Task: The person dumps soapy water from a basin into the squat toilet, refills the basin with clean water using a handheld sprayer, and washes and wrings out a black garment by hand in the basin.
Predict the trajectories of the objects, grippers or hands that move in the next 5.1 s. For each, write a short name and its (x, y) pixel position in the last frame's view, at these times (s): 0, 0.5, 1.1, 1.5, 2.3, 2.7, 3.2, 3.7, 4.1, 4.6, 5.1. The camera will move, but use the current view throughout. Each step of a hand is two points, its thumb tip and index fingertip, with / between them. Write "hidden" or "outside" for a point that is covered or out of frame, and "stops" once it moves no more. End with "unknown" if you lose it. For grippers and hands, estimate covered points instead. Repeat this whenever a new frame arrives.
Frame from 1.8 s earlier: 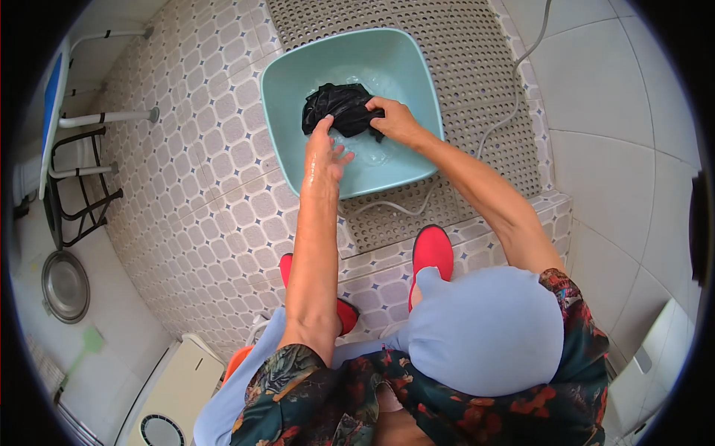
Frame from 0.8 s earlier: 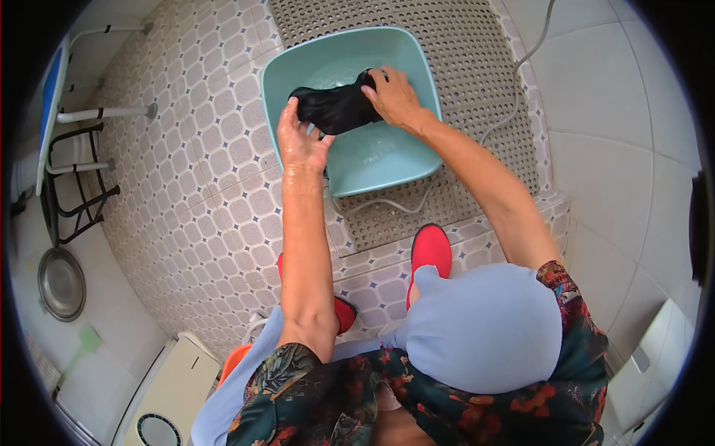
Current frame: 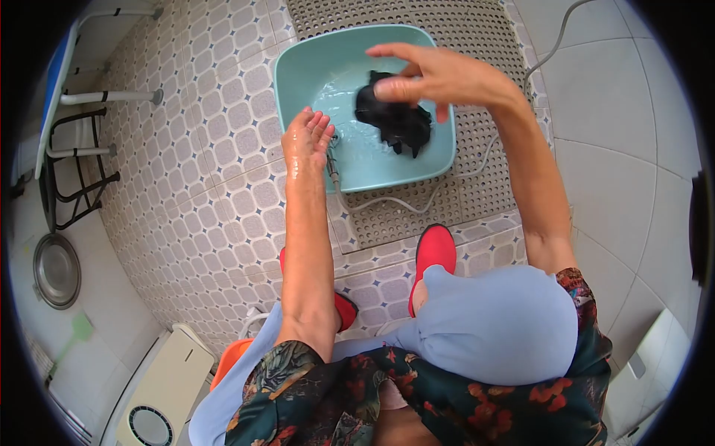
black garment: (393, 116) (348, 102) (343, 142) (358, 143) (363, 118) (350, 130) (351, 104) (365, 103) (370, 109) (371, 129) (405, 136)
left hand: (307, 110)/(309, 110) (324, 116)/(324, 117) (338, 112)/(354, 113) (341, 108)/(353, 106) (340, 109)/(337, 116) (338, 120)/(351, 110) (314, 95)/(318, 92) (326, 110)/(324, 110) (346, 109)/(344, 131) (341, 103)/(378, 106) (402, 124)/(426, 121)
right hand: (386, 88)/(388, 57) (375, 143)/(366, 111) (319, 190)/(325, 179) (338, 104)/(353, 108) (382, 125)/(369, 120) (310, 177)/(329, 168) (381, 98)/(384, 95) (371, 141)/(366, 103) (388, 123)/(389, 110) (380, 106)/(376, 108) (408, 95)/(362, 92)

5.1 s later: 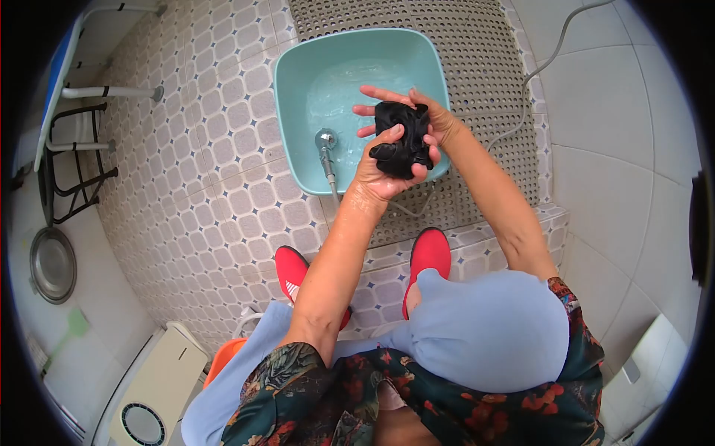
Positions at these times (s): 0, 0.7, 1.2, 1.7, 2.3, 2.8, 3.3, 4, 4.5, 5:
black garment: (402, 139) (400, 130) (400, 136) (375, 102) (373, 101) (371, 122) (381, 88) (363, 119) (422, 114) (355, 99)
left hand: (400, 127)/(424, 125) (413, 133)/(392, 125) (412, 145)/(387, 125) (332, 99)/(325, 96) (328, 108)/(316, 98) (342, 132)/(341, 111) (315, 96)/(317, 95) (351, 144)/(353, 123) (346, 118)/(353, 114) (328, 111)/(301, 100)
right hand: (407, 98)/(361, 95) (392, 105)/(386, 102) (404, 120)/(397, 109) (442, 94)/(430, 70) (382, 117)/(378, 100) (394, 157)/(379, 139) (437, 66)/(419, 52) (404, 153)/(386, 142) (460, 108)/(431, 92) (379, 127)/(373, 108)

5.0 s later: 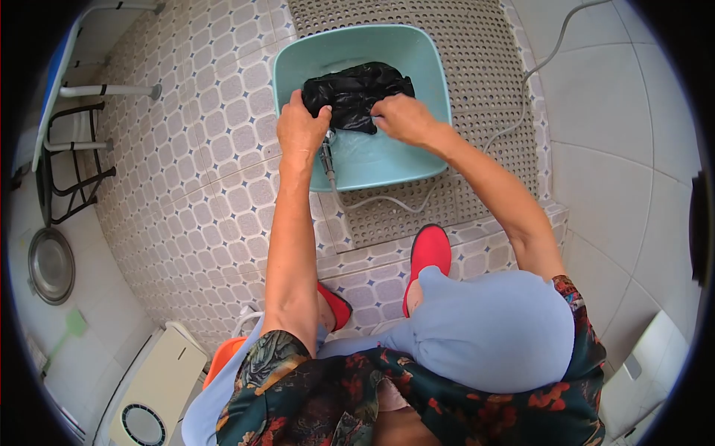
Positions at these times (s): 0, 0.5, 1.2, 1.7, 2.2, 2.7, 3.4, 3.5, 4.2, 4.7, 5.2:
black garment: (354, 96) (378, 115) (411, 78) (349, 41) (368, 110) (380, 114) (368, 98) (368, 98) (368, 98) (368, 98) (351, 106)
left hand: (327, 107)/(300, 97) (337, 128)/(331, 105) (328, 91)/(332, 81) (188, 64)/(212, 17) (426, 170)/(427, 157) (430, 181)/(432, 159) (405, 154)/(405, 143) (394, 132)/(390, 117) (399, 147)/(387, 109) (397, 145)/(390, 109) (366, 129)/(348, 125)
right hand: (379, 123)/(372, 104) (391, 157)/(392, 155) (498, 83)/(447, 62) (510, 81)/(456, 39) (392, 91)/(396, 74) (387, 119)/(390, 110) (423, 95)/(409, 79) (430, 89)/(420, 77) unknown

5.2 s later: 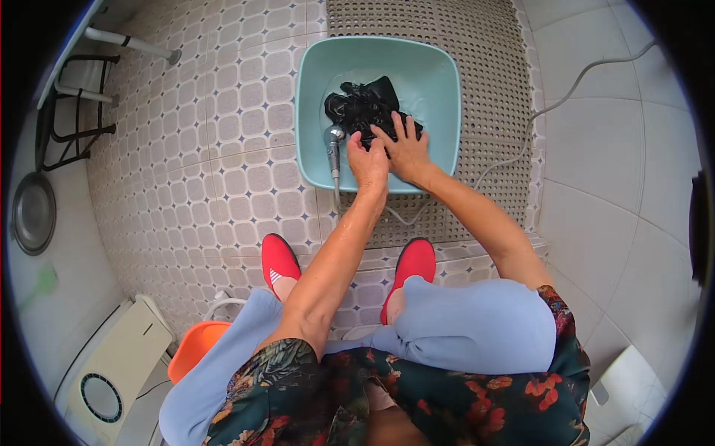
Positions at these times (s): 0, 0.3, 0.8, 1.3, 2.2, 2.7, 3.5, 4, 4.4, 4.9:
black garment: (366, 111) (379, 118) (375, 126) (374, 115) (404, 149) (428, 133) (416, 129) (450, 138) (452, 152) (439, 146)
left hand: (379, 137)/(361, 130) (361, 123)/(365, 129) (383, 114)/(390, 115) (359, 109)/(341, 106) (380, 119)/(424, 133) (409, 131)/(449, 115) (430, 140)/(416, 134) (459, 138)/(470, 154) (471, 156)/(465, 159) (471, 165)/(467, 168)
right hand: (389, 154)/(381, 123) (401, 138)/(390, 125) (342, 152)/(361, 149) (398, 143)/(382, 127) (430, 135)/(408, 121) (466, 121)/(411, 95) (414, 108)/(404, 105) (477, 100)/(421, 83) (437, 98)/(415, 92) (431, 89)/(416, 91)

